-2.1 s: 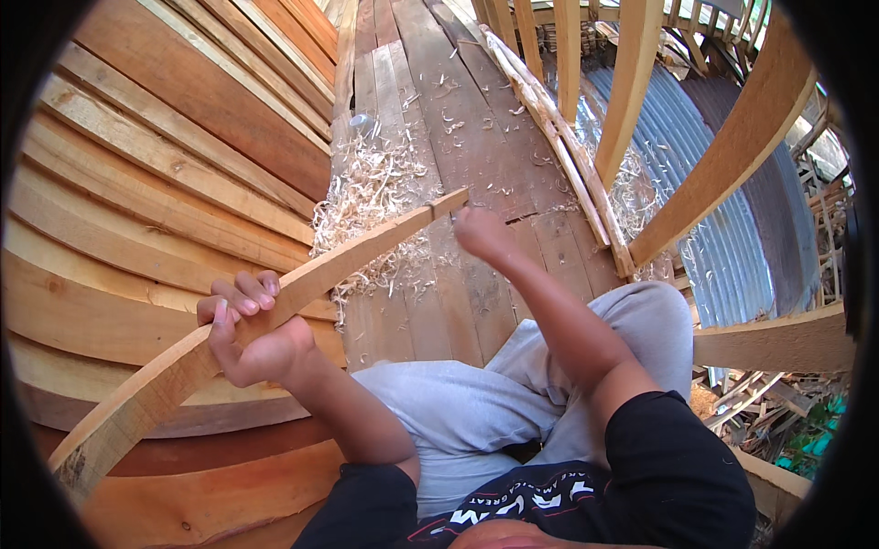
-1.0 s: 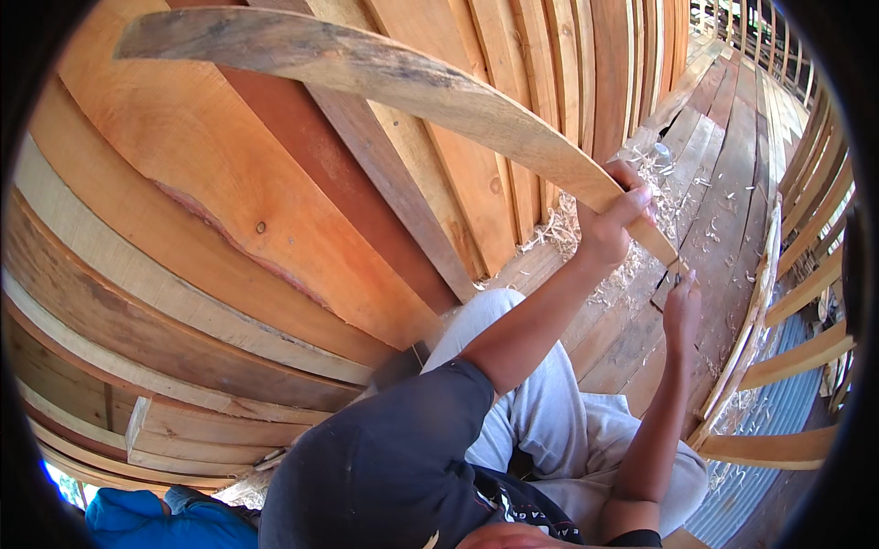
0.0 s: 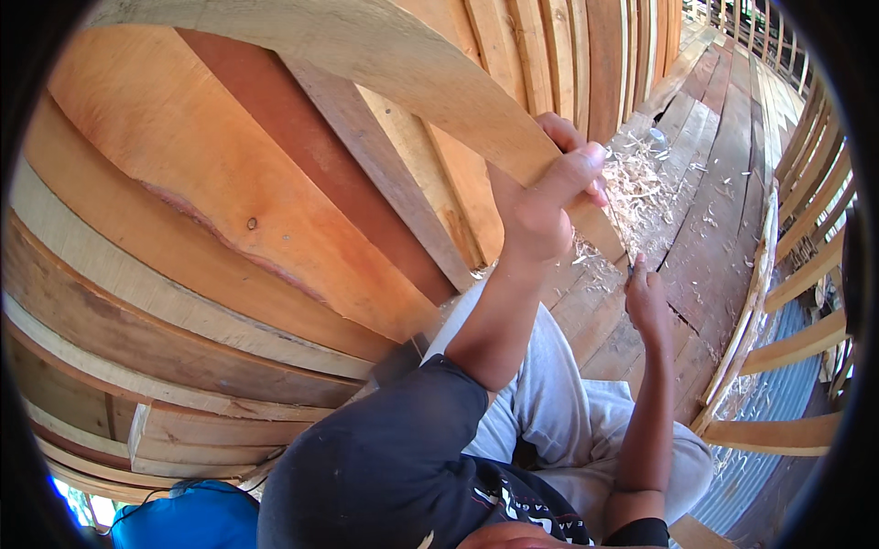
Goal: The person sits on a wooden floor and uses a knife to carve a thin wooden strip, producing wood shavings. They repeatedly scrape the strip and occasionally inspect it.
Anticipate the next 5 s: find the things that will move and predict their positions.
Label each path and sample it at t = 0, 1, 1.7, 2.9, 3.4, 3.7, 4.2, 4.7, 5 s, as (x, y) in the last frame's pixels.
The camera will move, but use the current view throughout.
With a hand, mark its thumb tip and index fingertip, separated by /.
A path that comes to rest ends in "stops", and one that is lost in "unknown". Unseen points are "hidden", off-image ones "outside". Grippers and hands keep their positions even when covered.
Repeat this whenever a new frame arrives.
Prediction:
long tapered wooden strip: (470, 110) (612, 191) (619, 208) (604, 203) (638, 120) (655, 99) (640, 91) (638, 104) (679, 130)
thin-bladed carving knife: (632, 261) (629, 266) (623, 263) (614, 238) (636, 251) (642, 228) (639, 233) (641, 243) (646, 239)
left hand: (582, 150)/(574, 155) (595, 105)/(590, 147) (591, 101)/(582, 145) (579, 122)/(569, 146) (677, 128)/(659, 139) (695, 119)/(678, 121) (683, 112)/(664, 114) (681, 119)/(661, 120) (716, 154)/(701, 153)
right hand: (641, 258)/(630, 291) (645, 274)/(629, 292) (635, 273)/(620, 287) (639, 255)/(618, 278) (649, 260)/(630, 272) (658, 249)/(635, 263) (655, 253)/(634, 267) (660, 257)/(637, 270) (663, 257)/(643, 269)

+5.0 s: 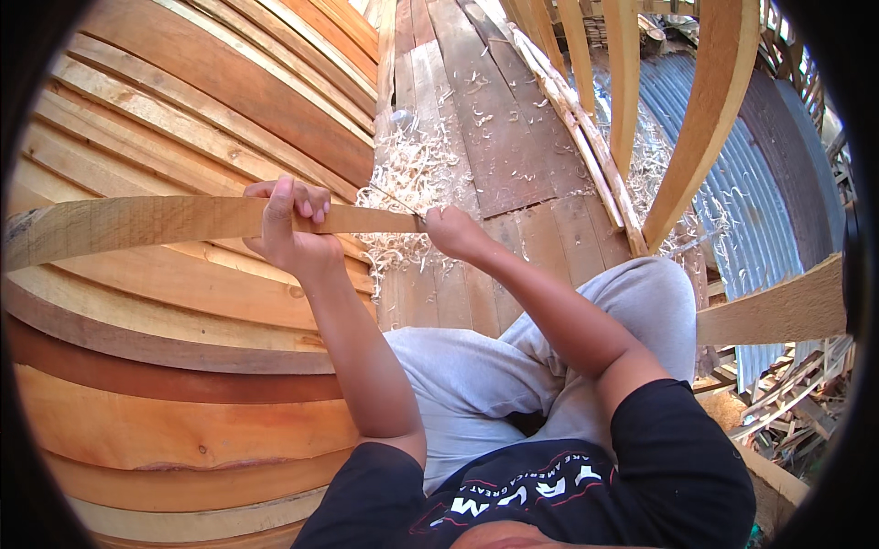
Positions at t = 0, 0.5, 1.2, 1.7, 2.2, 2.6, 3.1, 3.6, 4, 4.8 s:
long tapered wooden strip: (243, 217) (245, 215) (246, 226) (252, 211) (229, 227) (273, 229) (240, 276) (282, 260) (272, 282) (319, 246)
thin-bladed carving knife: (413, 213) (415, 209) (423, 217) (490, 229) (441, 232) (394, 228) (453, 187) (460, 179) (435, 191) (406, 217)
left hand: (279, 183)/(277, 193) (285, 184)/(285, 193) (278, 197)/(278, 205) (291, 182)/(291, 189) (253, 193)/(253, 203) (237, 195)/(247, 208) (262, 245)/(265, 256) (310, 245)/(309, 248) (290, 282)/(279, 267) (263, 272)/(275, 273)
right hand: (433, 209)/(442, 227) (435, 209)/(441, 226) (437, 213)/(444, 232) (492, 227)/(493, 232) (448, 237)/(449, 244) (416, 220)/(426, 239) (455, 180)/(465, 204) (470, 187)/(478, 209) (453, 193)/(469, 218) (439, 207)/(448, 229)

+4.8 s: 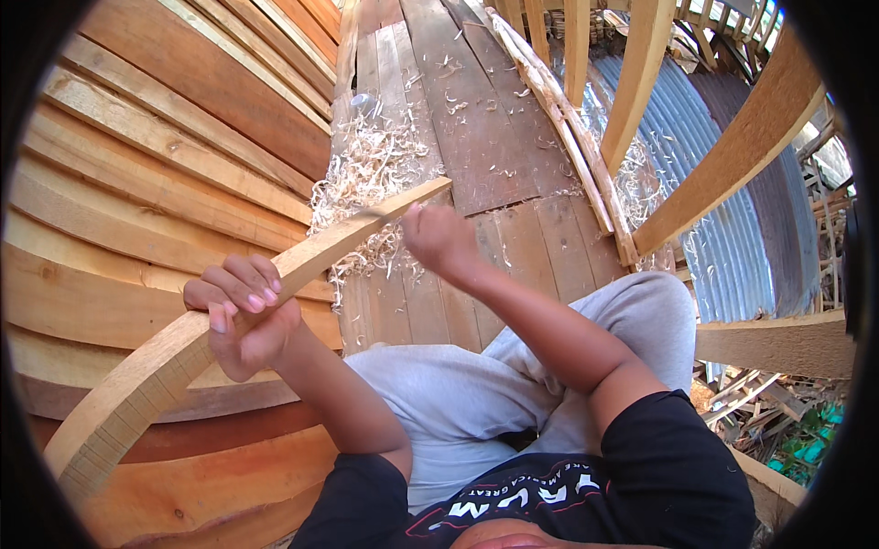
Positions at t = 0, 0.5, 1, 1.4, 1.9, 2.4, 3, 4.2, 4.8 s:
long tapered wooden strip: (288, 272) (282, 272) (277, 273) (285, 279) (303, 278) (305, 275) (302, 276) (306, 267) (286, 284)
thin-bladed carving knife: (383, 215) (372, 215) (363, 233) (359, 234) (352, 236) (372, 222) (375, 224) (396, 199) (352, 244)
left hand: (214, 315)/(230, 314) (208, 306)/(222, 308) (209, 304)/(221, 309) (220, 310)/(231, 317) (239, 316)/(249, 318) (239, 307)/(251, 312) (237, 314)/(249, 318) (242, 320)/(252, 321) (220, 320)/(229, 323)
right hand: (424, 205)/(431, 230) (409, 207)/(419, 237) (398, 226)/(409, 253) (399, 224)/(413, 257) (393, 218)/(407, 252) (408, 208)/(421, 240) (402, 211)/(415, 242) (430, 194)/(436, 226) (395, 223)/(409, 253)

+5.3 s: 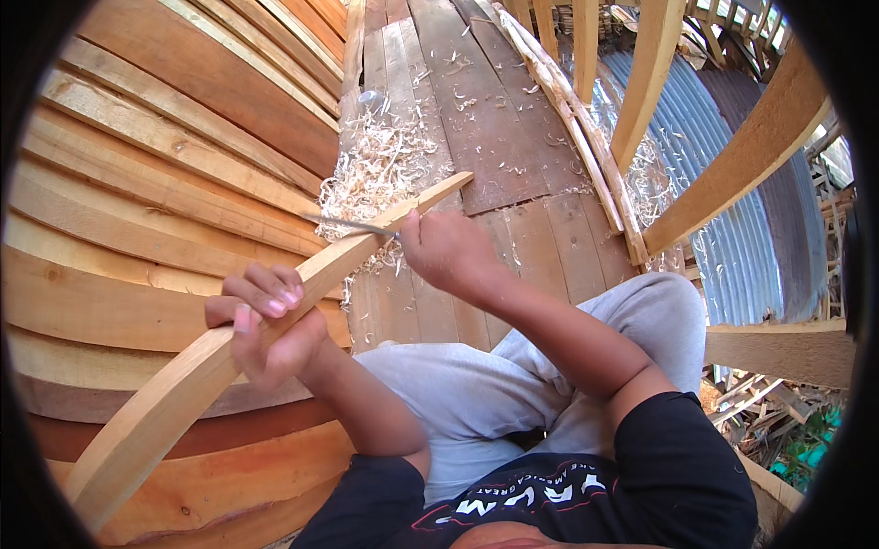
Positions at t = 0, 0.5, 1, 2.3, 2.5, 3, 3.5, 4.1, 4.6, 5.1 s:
long tapered wooden strip: (309, 280) (308, 282) (308, 284) (294, 288) (290, 298) (279, 308) (241, 235) (236, 179) (262, 132) (245, 187)
thin-bladed carving knife: (374, 229) (402, 207) (403, 212) (437, 194) (422, 205) (461, 197) (448, 200) (388, 187) (419, 179) (415, 188)
left hand: (244, 309)/(257, 321) (236, 310)/(246, 318) (237, 318)/(251, 329) (228, 332)/(241, 333) (217, 334)/(231, 338) (203, 324)/(215, 334) (182, 204)/(198, 215) (192, 131)/(208, 152) (228, 73)/(244, 86) (183, 136)/(207, 163)
right hand: (421, 208)/(437, 243) (437, 199)/(446, 226) (422, 209)/(440, 240) (467, 197)/(475, 219) (447, 205)/(457, 227) (460, 180)/(465, 215) (458, 209)/(457, 235) (423, 193)/(428, 216) (444, 192)/(447, 210) (441, 193)/(442, 216)

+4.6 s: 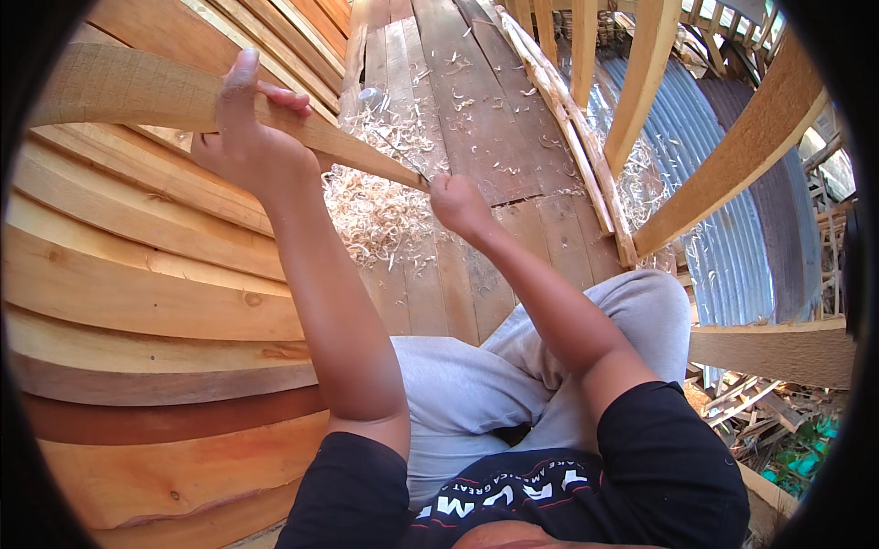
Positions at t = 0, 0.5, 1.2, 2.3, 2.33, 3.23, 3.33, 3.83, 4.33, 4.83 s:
long tapered wooden strip: (272, 117) (252, 169) (255, 258) (272, 246) (272, 245) (277, 247) (278, 252) (282, 246) (280, 244) (277, 253)
thin-bladed carving knife: (418, 173) (414, 181) (391, 216) (423, 194) (423, 194) (409, 206) (383, 224) (411, 207) (443, 198) (387, 219)
left hand: (244, 59)/(257, 73) (196, 117)/(217, 143) (173, 242)/(199, 261) (188, 249)/(211, 263) (189, 251)/(212, 266) (192, 260)/(212, 271) (192, 262)/(211, 274) (202, 254)/(220, 273) (199, 257)/(217, 267) (196, 261)/(214, 274)
right hand: (441, 187)/(444, 205) (439, 187)/(439, 210) (413, 200)/(423, 225) (435, 204)/(442, 222) (437, 204)/(444, 225) (434, 208)/(443, 237) (419, 215)/(432, 244) (431, 207)/(440, 233) (459, 202)/(463, 227) (424, 205)/(435, 234)

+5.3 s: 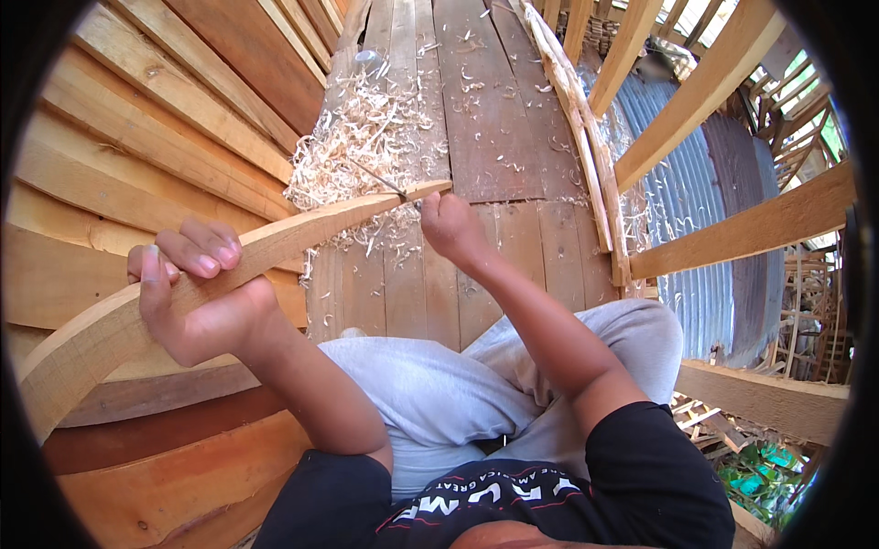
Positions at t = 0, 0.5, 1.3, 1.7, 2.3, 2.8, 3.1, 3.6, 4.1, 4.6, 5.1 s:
long tapered wooden strip: (251, 253) (247, 255) (250, 258) (253, 258) (247, 255) (261, 249) (249, 254) (242, 262) (152, 304) (147, 340) (153, 307)
thin-bladed carving knife: (400, 192) (409, 192) (409, 198) (384, 198) (408, 195) (438, 191) (391, 205) (417, 193) (429, 176) (425, 193) (435, 188)
left hand: (140, 262)/(166, 280) (141, 271)/(167, 285) (141, 277)/(169, 290) (141, 281)/(169, 292) (136, 265)/(162, 280) (150, 274)/(176, 285) (153, 269)/(171, 280) (155, 263)/(174, 281) (162, 267)/(179, 277) (206, 333)/(200, 305) (227, 287)/(203, 247)
right hand: (432, 192)/(435, 220) (434, 198)/(438, 228) (434, 197)/(438, 224) (427, 197)/(430, 225) (438, 195)/(441, 225) (454, 199)/(455, 219) (416, 195)/(423, 226) (444, 196)/(446, 217) (426, 189)/(434, 208) (430, 205)/(434, 224) (444, 202)/(445, 225)

